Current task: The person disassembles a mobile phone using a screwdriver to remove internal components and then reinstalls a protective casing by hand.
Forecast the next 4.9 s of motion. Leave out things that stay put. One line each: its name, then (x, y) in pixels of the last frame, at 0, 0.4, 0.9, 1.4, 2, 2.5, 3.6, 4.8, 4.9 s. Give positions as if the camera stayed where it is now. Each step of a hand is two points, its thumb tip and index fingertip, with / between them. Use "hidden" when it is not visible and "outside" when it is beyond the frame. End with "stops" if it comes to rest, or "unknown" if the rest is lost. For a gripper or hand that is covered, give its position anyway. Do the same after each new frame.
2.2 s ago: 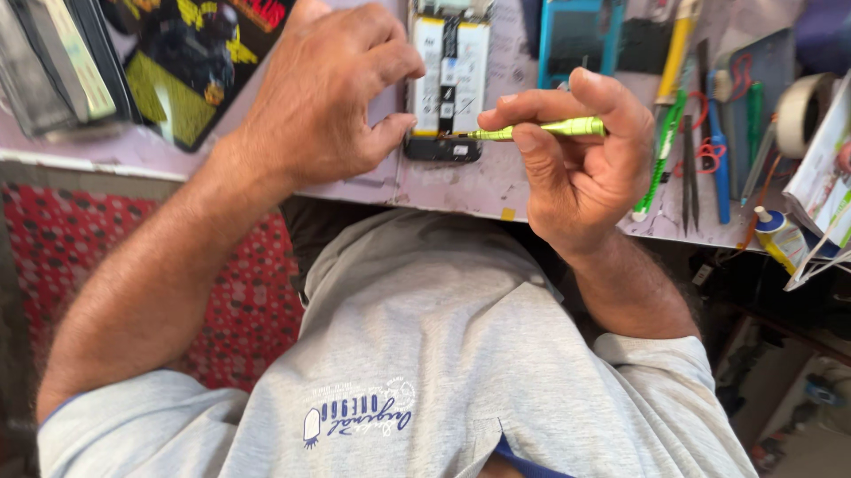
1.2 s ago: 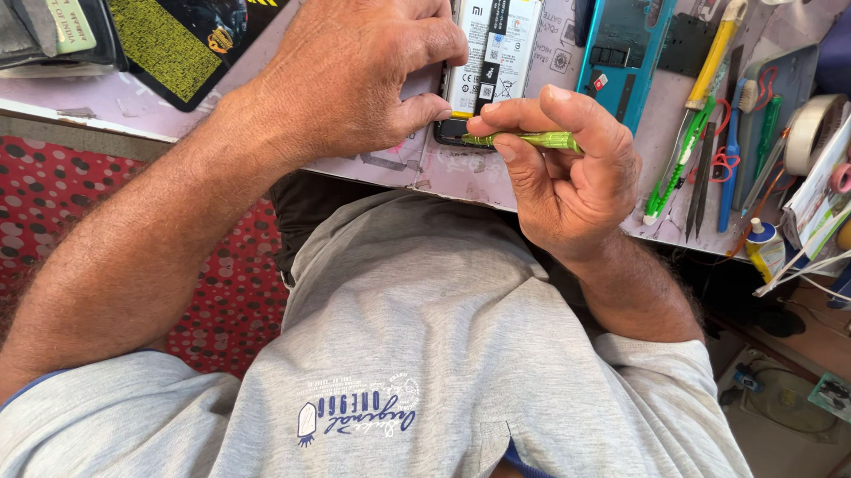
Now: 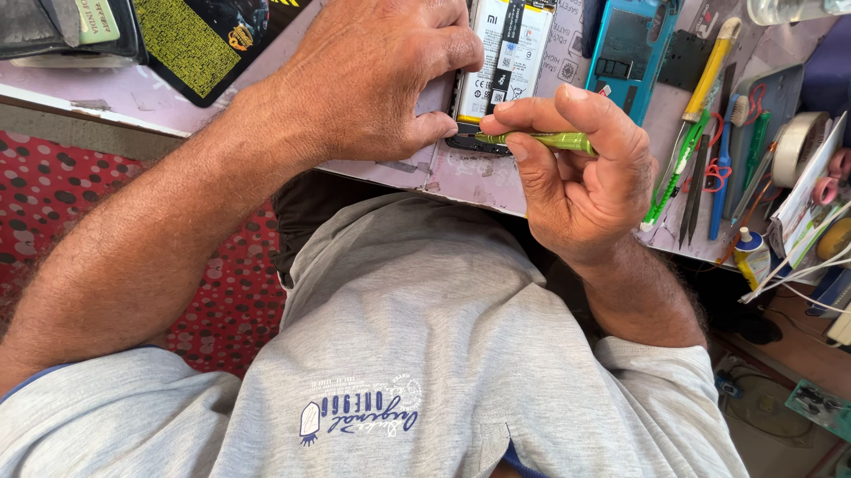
lime green precision screwdriver: (535, 139) (538, 141) (533, 149) (525, 150) hidden hidden hidden hidden (614, 115)
opened smartphone with exposed battery: (504, 56) (507, 56) (506, 56) (505, 55) (511, 54) (520, 31) (500, 37) (524, 33) (521, 34)
left hand: (450, 124)/(465, 66) (451, 124)/(470, 64) (451, 125)/(469, 65) (450, 126)/(470, 65) (453, 121)/(471, 84) (442, 123)/(470, 80) (425, 115)/(446, 83) (417, 124)/(444, 80) (414, 123)/(445, 79)
right hand: (520, 143)/(574, 92) (524, 145)/(578, 93) (512, 152)/(561, 104) (502, 152)/(545, 106) (492, 177)/(497, 145) (479, 168)/(479, 146) (467, 158)/(469, 131) (492, 140)/(539, 91) (569, 118)/(620, 79)

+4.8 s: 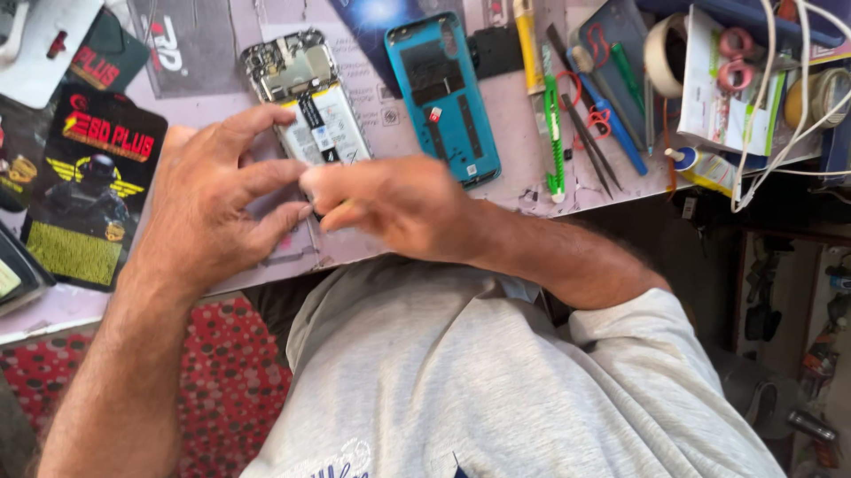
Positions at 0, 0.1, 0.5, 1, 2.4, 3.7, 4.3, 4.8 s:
lime green precision screwdriver: hidden (425, 145) (516, 121) (519, 119) (502, 133) (417, 203) (400, 214) (396, 220)
opened smartphone with exposed battery: (314, 125) (311, 128) (321, 123) (313, 116) (313, 116) (306, 154) (302, 161) (310, 159)
left hand: (304, 216)/(302, 175) (301, 216)/(301, 175) (298, 214)/(291, 158) (312, 185)/(302, 155) (408, 171)/(394, 165) (306, 204)/(294, 172) (321, 214)/(304, 176) (324, 217)/(311, 180)
right hand: (340, 213)/(328, 174) (396, 163)/(400, 122) (486, 126)/(511, 77) (507, 114)/(546, 63) (503, 132)/(557, 50) (413, 212)/(426, 153) (399, 223)/(404, 175) (387, 231)/(386, 183)

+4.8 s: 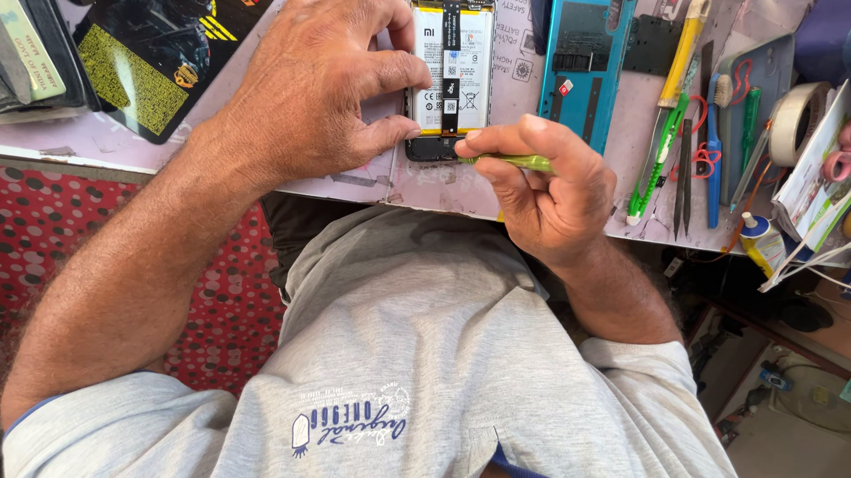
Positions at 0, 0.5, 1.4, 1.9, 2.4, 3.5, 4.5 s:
lime green precision screwdriver: (511, 161) hidden hidden hidden hidden hidden (629, 119)
opened smartphone with exposed battery: (449, 61) (453, 70) (458, 51) (458, 31) (459, 27) (447, 48) (455, 48)
left hand: (408, 135)/(414, 90) (404, 146)/(416, 98) (400, 125)/(409, 77) (398, 120)/(414, 71) (401, 118)/(413, 69) (392, 126)/(408, 77) (389, 129)/(406, 65)
right hand: (485, 171)/(529, 115) (457, 187)/(461, 161) (461, 158)/(466, 123) (477, 165)/(457, 149) (463, 161)/(454, 138) (445, 171)/(452, 143) (597, 116)/(653, 79)

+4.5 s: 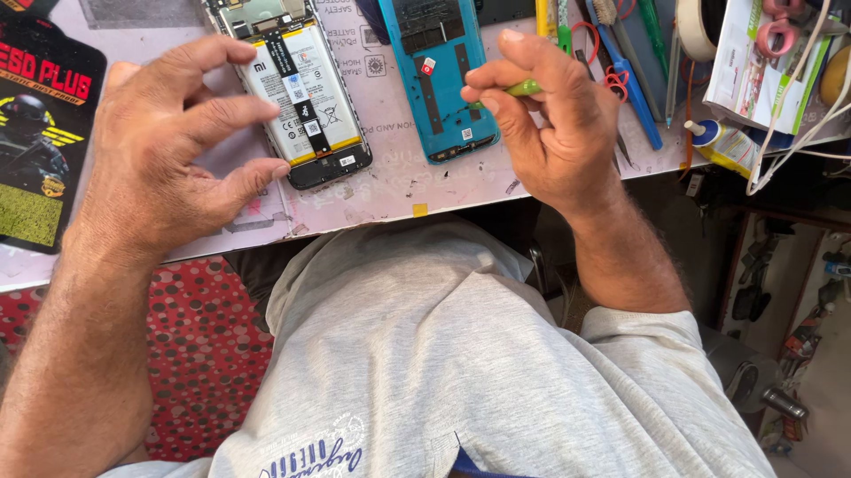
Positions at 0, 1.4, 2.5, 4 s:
lime green precision screwdriver: (515, 90) (490, 143) (472, 128) (389, 186)
opened smartphone with exposed battery: (293, 82) (283, 55) (283, 55) (291, 103)
left hand: (280, 176)/(265, 111) (398, 149)/(369, 144) (392, 139)/(365, 137) (301, 167)/(283, 112)
right hand: (486, 95)/(515, 41) (479, 151)/(548, 76) (459, 136)/(536, 53) (370, 194)/(367, 157)

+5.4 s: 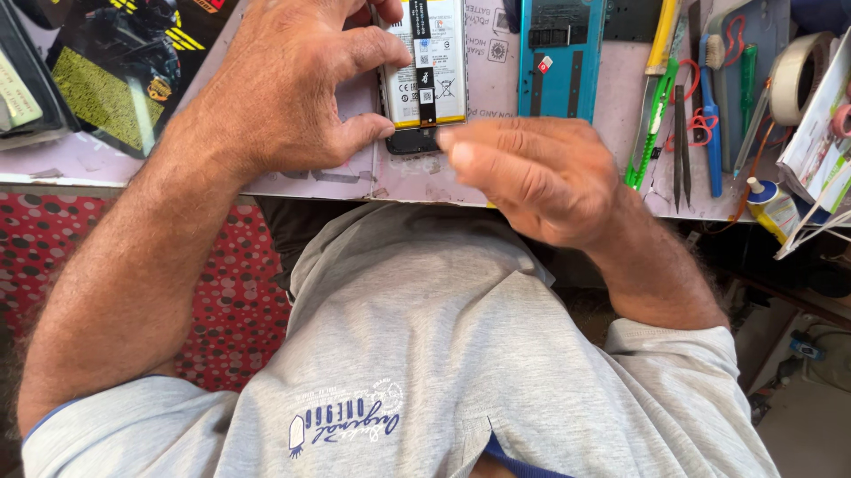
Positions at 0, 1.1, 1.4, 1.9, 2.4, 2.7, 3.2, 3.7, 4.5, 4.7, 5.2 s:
lime green precision screwdriver: hidden hidden hidden hidden hidden (487, 144) (528, 130) (683, 88) (660, 98) (571, 80) (483, 89)
opened smartphone with exposed battery: (420, 50) (431, 48) (430, 44) (431, 45) (438, 46) (439, 50) (445, 52) (460, 36) (450, 40) stops
left hand: (387, 135)/(401, 65) (389, 127)/(408, 57) (388, 126)/(405, 61) (389, 127)/(406, 62) (385, 131)/(403, 68) (384, 134)/(403, 68) (381, 138)/(400, 74) (371, 138)/(397, 69) (353, 75)/(376, 13) (348, 38)/outside (396, 112)/(368, 18)
right hand: (470, 160)/(460, 147) (484, 157)/(468, 144) (471, 163)/(459, 141) (464, 162)/(449, 149) (460, 167)/(466, 142) (471, 159)/(489, 117) (498, 140)/(530, 96) (649, 88)/(742, 24) (636, 106)/(690, 43) (551, 94)/(557, 65) (471, 105)/(483, 61)

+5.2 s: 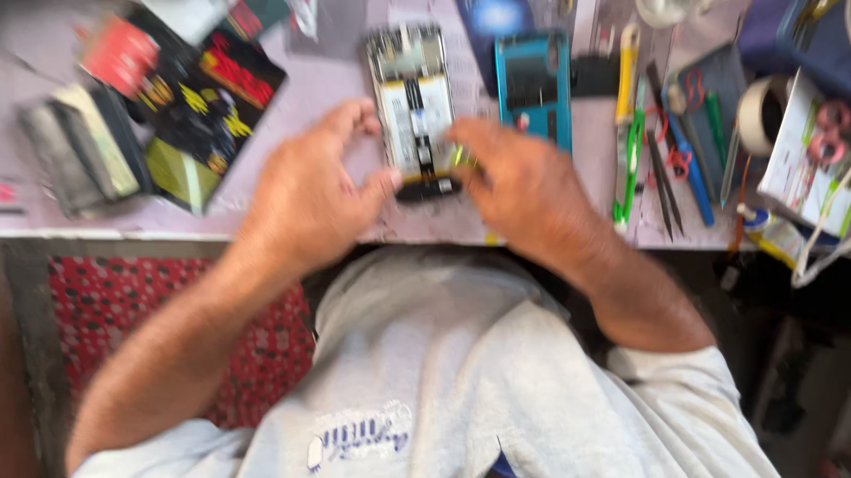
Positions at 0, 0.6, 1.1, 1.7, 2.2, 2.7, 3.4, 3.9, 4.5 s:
lime green precision screwdriver: (460, 157) (517, 171) (508, 186) (440, 199) (615, 152) (561, 153) (600, 131) (646, 127) (594, 138)
opened smartphone with exposed battery: (415, 113) (415, 113) (415, 113) (415, 113) (415, 113) (434, 127) (437, 156) (444, 155) (444, 155)
left hand: (394, 180)/(370, 118) (376, 173)/(380, 141) (382, 177)/(383, 151) (386, 178)/(389, 157) (381, 178)/(376, 147) (440, 197)/(441, 124) (410, 157)/(401, 103) (399, 111)/(404, 85) (383, 111)/(386, 89)
right hand: (453, 169)/(457, 137) (509, 177)/(518, 153) (500, 191)/(520, 162) (432, 210)/(447, 181) (601, 151)/(646, 124) (547, 155)/(569, 119) (588, 132)/(614, 111) (668, 91)/(646, 90) (546, 138)/(554, 111)

